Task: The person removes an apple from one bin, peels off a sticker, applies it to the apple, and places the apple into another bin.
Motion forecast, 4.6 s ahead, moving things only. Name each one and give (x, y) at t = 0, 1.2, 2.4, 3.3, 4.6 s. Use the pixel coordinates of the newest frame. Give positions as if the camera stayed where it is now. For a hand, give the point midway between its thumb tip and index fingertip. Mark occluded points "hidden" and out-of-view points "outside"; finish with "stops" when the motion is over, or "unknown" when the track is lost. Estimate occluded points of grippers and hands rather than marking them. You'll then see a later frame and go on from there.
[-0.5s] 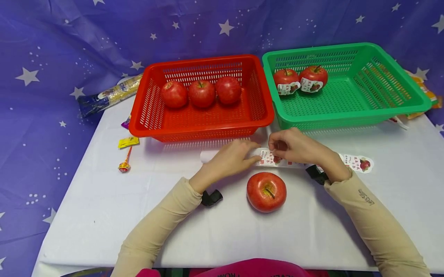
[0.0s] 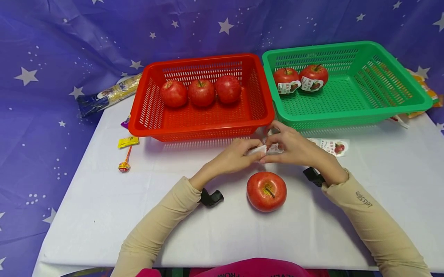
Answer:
red apple: (266, 192) (266, 192) (266, 192) (266, 192) (265, 169)
long sticker backing strip: (272, 152) (265, 151) (265, 147) (265, 151) (275, 140)
white printed apple sticker: (271, 150) (270, 147) (273, 144) (266, 142) (286, 148)
white printed apple sticker: hidden hidden (304, 135) (282, 150) (287, 135)
left hand: (262, 156) (253, 155) (257, 149) (253, 157) (272, 167)
right hand: (263, 158) (274, 152) (258, 155) (272, 141) (294, 147)

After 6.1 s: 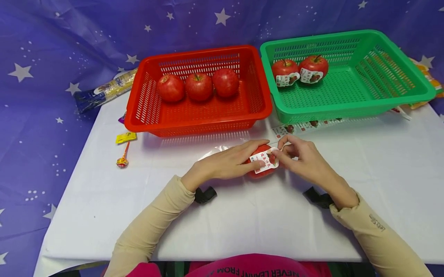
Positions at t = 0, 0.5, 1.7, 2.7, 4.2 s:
red apple: (261, 162) (263, 164) (261, 167) (262, 169) (359, 69)
white printed apple sticker: (265, 160) (266, 167) (263, 172) (264, 176) (343, 72)
right hand: (277, 155) (275, 159) (279, 173) (266, 164) (354, 68)

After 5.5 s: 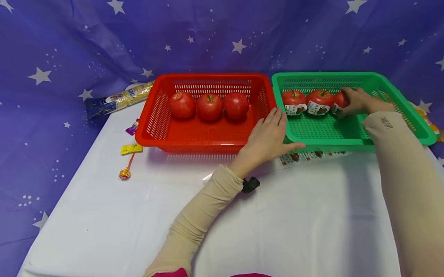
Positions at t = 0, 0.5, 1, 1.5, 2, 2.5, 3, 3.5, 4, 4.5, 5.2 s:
red apple: (236, 106) (236, 106) (236, 106) (236, 106) (233, 106) (240, 110) (240, 104) (249, 185) (246, 199) (249, 201) (261, 206)
long sticker backing strip: (280, 161) (280, 161) (280, 161) (280, 161) (280, 161) (280, 161) (280, 161) (280, 161) (280, 161) (280, 164) (265, 178)
white printed apple sticker: (290, 158) (290, 158) (290, 158) (290, 158) (290, 158) (290, 158) (290, 158) (290, 158) (290, 158) (282, 167) (272, 178)
left hand: (294, 129) (292, 133) (213, 133) (155, 123) (155, 124) (154, 124) (156, 129) (156, 126) (159, 128) (252, 202) (256, 172)
right hand: (343, 99) (340, 97) (310, 61) (234, 75) (225, 103) (234, 113) (229, 107) (241, 188) (242, 205) (276, 174) (269, 178)

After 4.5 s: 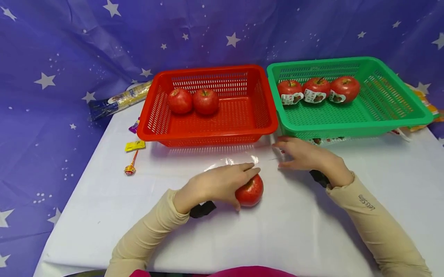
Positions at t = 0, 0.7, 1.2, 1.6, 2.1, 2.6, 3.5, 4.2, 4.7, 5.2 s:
red apple: (248, 189) (260, 193) (260, 193) (260, 193) (260, 193) (261, 193) (257, 173) stops
long sticker backing strip: (276, 152) (262, 167) (254, 159) (253, 160) (252, 157) (236, 149) stops
white printed apple sticker: (277, 155) (269, 167) (269, 157) (266, 158) (281, 151) (290, 152) (274, 167) (267, 167) (268, 167) (261, 170)
left hand: (250, 189) (254, 162) (258, 156) (258, 152) (245, 153) (268, 184) (262, 166) (261, 173) (263, 168) (262, 167)
right hand: (274, 162) (267, 167) (261, 166) (259, 167) (284, 145) (281, 147) (264, 164) (258, 166) (262, 164) (268, 161)

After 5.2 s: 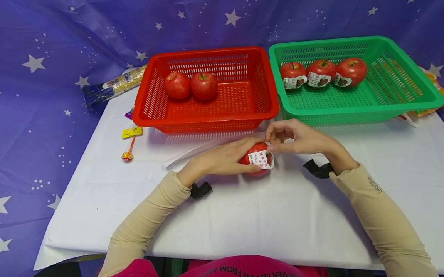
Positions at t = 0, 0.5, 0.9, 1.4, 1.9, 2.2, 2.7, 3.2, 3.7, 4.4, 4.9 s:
red apple: (256, 158) (258, 161) (257, 161) (253, 161) (252, 162) (253, 163) (251, 164) (262, 171) (324, 96) (302, 93) (298, 97)
white printed apple sticker: (261, 159) (267, 162) (264, 161) (260, 162) (260, 162) (260, 164) (260, 166) (278, 182) (336, 113) (306, 104) (301, 105)
left hand: (262, 156) (264, 159) (261, 158) (257, 158) (256, 161) (256, 161) (256, 165) (219, 125) (291, 100) (299, 96) unknown
right hand: (268, 150) (270, 160) (270, 160) (267, 160) (258, 164) (254, 167) (250, 169) (262, 173) (321, 100) (306, 92) (301, 101)

